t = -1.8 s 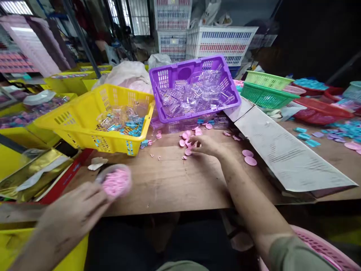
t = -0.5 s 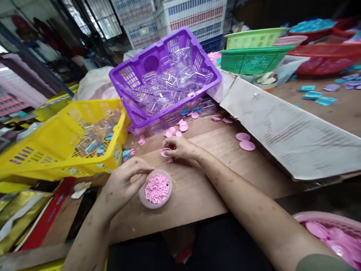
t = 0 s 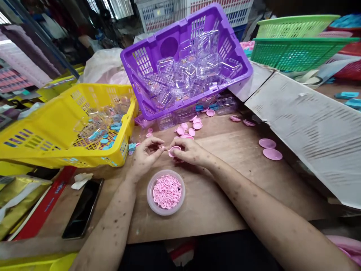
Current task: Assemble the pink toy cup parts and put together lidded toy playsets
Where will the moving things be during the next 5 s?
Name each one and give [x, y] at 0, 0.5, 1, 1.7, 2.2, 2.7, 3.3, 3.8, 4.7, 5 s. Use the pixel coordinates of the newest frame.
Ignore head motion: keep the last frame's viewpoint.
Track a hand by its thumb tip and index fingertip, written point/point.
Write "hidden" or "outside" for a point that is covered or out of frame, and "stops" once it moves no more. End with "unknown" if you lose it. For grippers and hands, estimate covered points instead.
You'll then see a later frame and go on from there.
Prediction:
pink toy cup piece: [174, 151] [174, 152] [174, 151] [172, 156] [173, 157] [170, 159] [172, 159] [163, 153] [158, 162] [158, 162]
pink toy cup piece: hidden hidden hidden hidden hidden hidden hidden [179, 154] [179, 154] [172, 157]
left hand: [167, 148]/[164, 145] [161, 151]/[166, 151] [167, 152]/[168, 147] [168, 152]/[169, 149] [169, 155]/[171, 152] [169, 156]/[171, 152] [171, 157]/[171, 155] [162, 155]/[163, 154] [161, 181]/[161, 183] [161, 156]/[162, 153]
right hand: [171, 154]/[171, 153] [169, 154]/[171, 155] [169, 153]/[171, 152] [167, 157]/[170, 158] [168, 157]/[171, 158] [164, 157]/[173, 144] [168, 157]/[174, 145] [190, 135]/[190, 133] [183, 143]/[185, 140] [178, 153]/[178, 151]

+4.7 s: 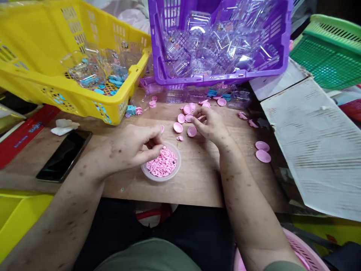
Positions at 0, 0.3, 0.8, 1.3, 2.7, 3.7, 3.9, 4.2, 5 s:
pink toy cup piece: [192, 131] [179, 128] [176, 119] [174, 122] [177, 128] [166, 136] stops
pink toy cup piece: hidden hidden hidden hidden [189, 116] [191, 119] [180, 127] [175, 129] [179, 126]
left hand: [163, 148]/[161, 150] [170, 122]/[171, 121] [170, 116]/[169, 113] [172, 123]/[171, 120] [171, 127]/[173, 127] [165, 156]/[167, 154] [167, 147]/[168, 149] [168, 120]/[169, 117] [168, 122]/[170, 121]
right hand: [189, 120]/[191, 119] [179, 129]/[180, 127] [171, 119]/[176, 123] [172, 123]/[171, 123] [175, 129]/[173, 132] [186, 121]/[187, 118] [177, 126]/[177, 124] [171, 130]/[174, 127] [173, 126]/[172, 127]

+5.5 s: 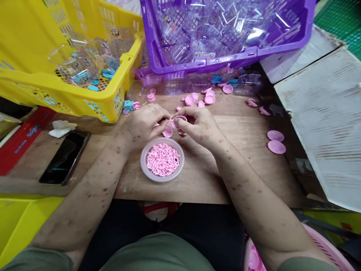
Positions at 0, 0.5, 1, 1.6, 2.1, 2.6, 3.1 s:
pink toy cup piece: [179, 122] [177, 124] [157, 122] [153, 124] [149, 127] hidden hidden
pink toy cup piece: hidden hidden [182, 110] [170, 113] [167, 129] stops
left hand: [168, 122]/[169, 121] [169, 122]/[173, 122] [154, 118]/[158, 119] [161, 151]/[161, 153] [155, 119]/[159, 119] [161, 125]/[164, 125] [162, 125]/[171, 123]
right hand: [176, 122]/[172, 122] [171, 122]/[169, 124] [186, 111]/[186, 106] [170, 121]/[175, 119] [165, 138]/[171, 132] [164, 142]/[171, 135] [163, 137]/[172, 132]

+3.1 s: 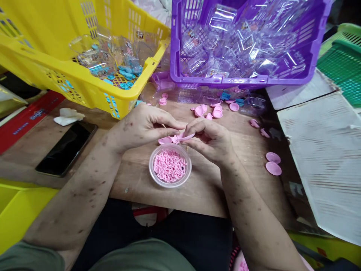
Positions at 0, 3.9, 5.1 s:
pink toy cup piece: [186, 137] [187, 131] [192, 131]
right hand: [180, 144]/[187, 140] [178, 142]/[179, 132] [185, 140]/[186, 137]

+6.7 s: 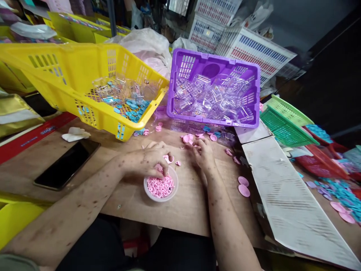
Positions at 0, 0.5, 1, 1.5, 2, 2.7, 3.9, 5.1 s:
pink toy cup piece: [196, 146] [176, 152] [176, 155] [175, 154] [173, 149] hidden hidden hidden
pink toy cup piece: hidden hidden hidden hidden hidden [185, 146] [180, 157] [176, 160]
left hand: [164, 179]/[166, 179] [171, 146]/[175, 146] [171, 148]/[177, 147] [172, 151]/[178, 151] [170, 147]/[173, 148] [164, 178]/[169, 174] [165, 177]/[166, 177] [174, 159]/[178, 154]
right hand: [190, 145]/[191, 147] [175, 159]/[174, 158] [177, 159]/[176, 160] [176, 157]/[175, 159] [176, 154]/[176, 145] [183, 148]/[185, 147] [177, 163]/[177, 160] [173, 166]/[174, 164]

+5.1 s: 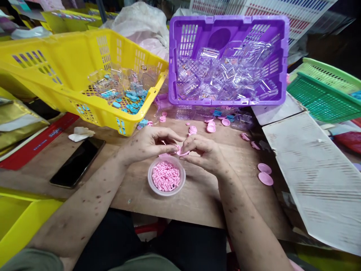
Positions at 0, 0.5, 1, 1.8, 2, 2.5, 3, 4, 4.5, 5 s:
pink toy cup piece: [183, 152] [182, 152] [182, 147] [166, 145] hidden hidden hidden hidden hidden hidden
pink toy cup piece: hidden hidden hidden [193, 134] [201, 141] [188, 143] [189, 147] [183, 150] [183, 148] [168, 136]
left hand: [179, 151]/[183, 145] [180, 150]/[179, 147] [182, 147]/[177, 145] [174, 151]/[174, 150] [169, 175]/[172, 170] [170, 171]/[172, 170] [175, 158]/[182, 152] [184, 145]/[181, 141] [187, 148]/[180, 145] [166, 137]/[165, 136]
right hand: [179, 159]/[180, 157] [179, 158]/[180, 157] [179, 151]/[180, 150] [191, 136]/[193, 138] [192, 139]/[193, 139] [184, 148]/[190, 148] [185, 150]/[190, 150] [179, 156]/[179, 154] [180, 155]/[182, 154] [195, 134]/[192, 130]

